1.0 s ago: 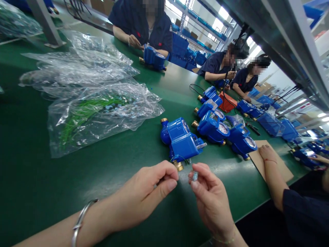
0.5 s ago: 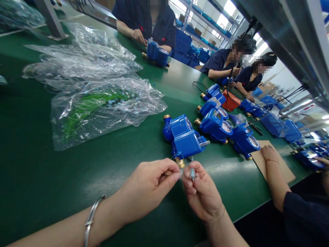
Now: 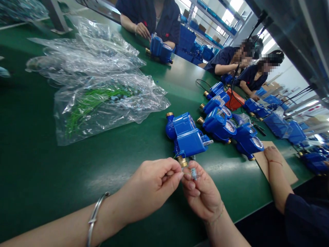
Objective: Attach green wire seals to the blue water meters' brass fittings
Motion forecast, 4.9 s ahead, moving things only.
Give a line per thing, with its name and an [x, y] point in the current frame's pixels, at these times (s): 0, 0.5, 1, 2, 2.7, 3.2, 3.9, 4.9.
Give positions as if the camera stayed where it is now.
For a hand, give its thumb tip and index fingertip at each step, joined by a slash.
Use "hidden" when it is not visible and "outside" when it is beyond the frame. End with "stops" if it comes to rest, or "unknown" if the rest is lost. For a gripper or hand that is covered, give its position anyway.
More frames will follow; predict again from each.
green wire seal with pale blue lock: [194, 174] [193, 174] [191, 175] [183, 180] [183, 177] [182, 174] [179, 170] [177, 167]
left hand: [181, 176]/[181, 179] [180, 175]/[179, 180] [179, 177]/[181, 182] [187, 175]/[182, 165] [184, 175]/[187, 180] [182, 173]/[186, 177] [179, 167]/[183, 170] [177, 163]/[180, 170]
right hand: [195, 177]/[192, 168] [194, 177]/[192, 167] [193, 180]/[190, 169] [184, 182]/[181, 173] [180, 187]/[174, 183] [181, 182]/[177, 181] [182, 171]/[176, 183] [176, 174]/[173, 171]

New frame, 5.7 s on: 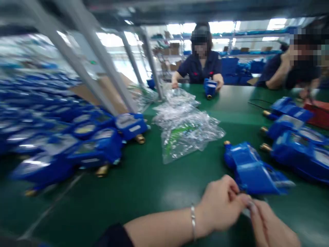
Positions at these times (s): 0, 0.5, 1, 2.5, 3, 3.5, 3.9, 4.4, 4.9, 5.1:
blue water meter: [252, 172] [252, 172] [234, 189] [223, 165] stops
green wire seal with pale blue lock: [250, 205] hidden hidden [257, 194] [258, 206] [255, 204] [257, 199] [255, 196] [256, 194] [257, 194]

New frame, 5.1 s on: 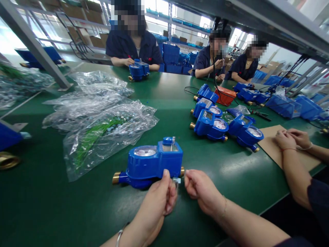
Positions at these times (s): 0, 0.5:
left hand: [170, 172]/[175, 197] [158, 169]/[172, 148]
right hand: [186, 171]/[188, 185] [186, 148]/[180, 143]

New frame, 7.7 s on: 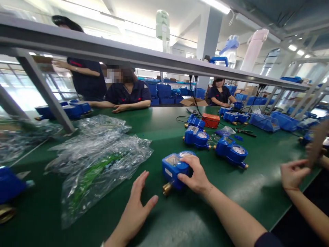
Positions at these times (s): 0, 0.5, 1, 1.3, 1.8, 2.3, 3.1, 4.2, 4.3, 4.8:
blue water meter: [178, 169] [147, 194] [150, 195] [150, 196] [150, 196] [153, 196] [148, 197] [155, 190] [152, 189] [151, 190]
clear plastic bag of green wire seals: [103, 175] [103, 175] [103, 175] [103, 175] [103, 175] [103, 175] [103, 175] [103, 175] [103, 175] [97, 182]
left hand: [157, 196]/[149, 174] [146, 237]/[127, 187] [156, 246]/[127, 191] outside/[128, 191] outside/[128, 191] unknown
right hand: [180, 175]/[181, 160] [166, 167]/[160, 161] [167, 167]/[160, 163] [166, 168]/[160, 163] [167, 168]/[160, 163] [167, 167]/[160, 163] [167, 168]/[161, 163] [174, 172]/[162, 179] [168, 180]/[160, 183] [117, 169]/[108, 172]

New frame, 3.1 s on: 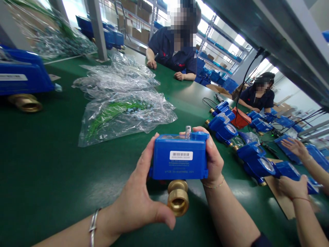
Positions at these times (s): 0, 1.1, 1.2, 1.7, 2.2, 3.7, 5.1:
blue water meter: [180, 162] [180, 156] [176, 153] [179, 149] stops
clear plastic bag of green wire seals: [125, 115] [125, 115] [125, 115] [118, 115] [123, 127] [123, 114] [123, 114]
left hand: [175, 227]/[151, 140] [163, 188]/[164, 147] [158, 180]/[162, 142] [98, 127]/[95, 114] [92, 149]/[93, 130] unknown
right hand: [208, 141]/[196, 131] [207, 149]/[189, 148] [196, 153]/[184, 151] [147, 111]/[135, 109] [127, 119]/[129, 116] [177, 125]/[174, 112] [195, 174]/[191, 177]

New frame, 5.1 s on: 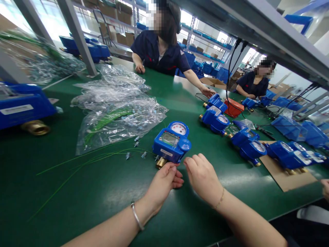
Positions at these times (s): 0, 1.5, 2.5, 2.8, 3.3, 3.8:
green wire seal with pale blue lock: [182, 165] [192, 185] [190, 182] [188, 182] stops
left hand: [179, 168]/[180, 167] [177, 182]/[181, 178] [178, 184]/[184, 184] [179, 186]/[183, 187] stops
right hand: [188, 165]/[186, 168] [199, 177]/[194, 176] [193, 187]/[195, 177] [190, 188]/[195, 178] stops

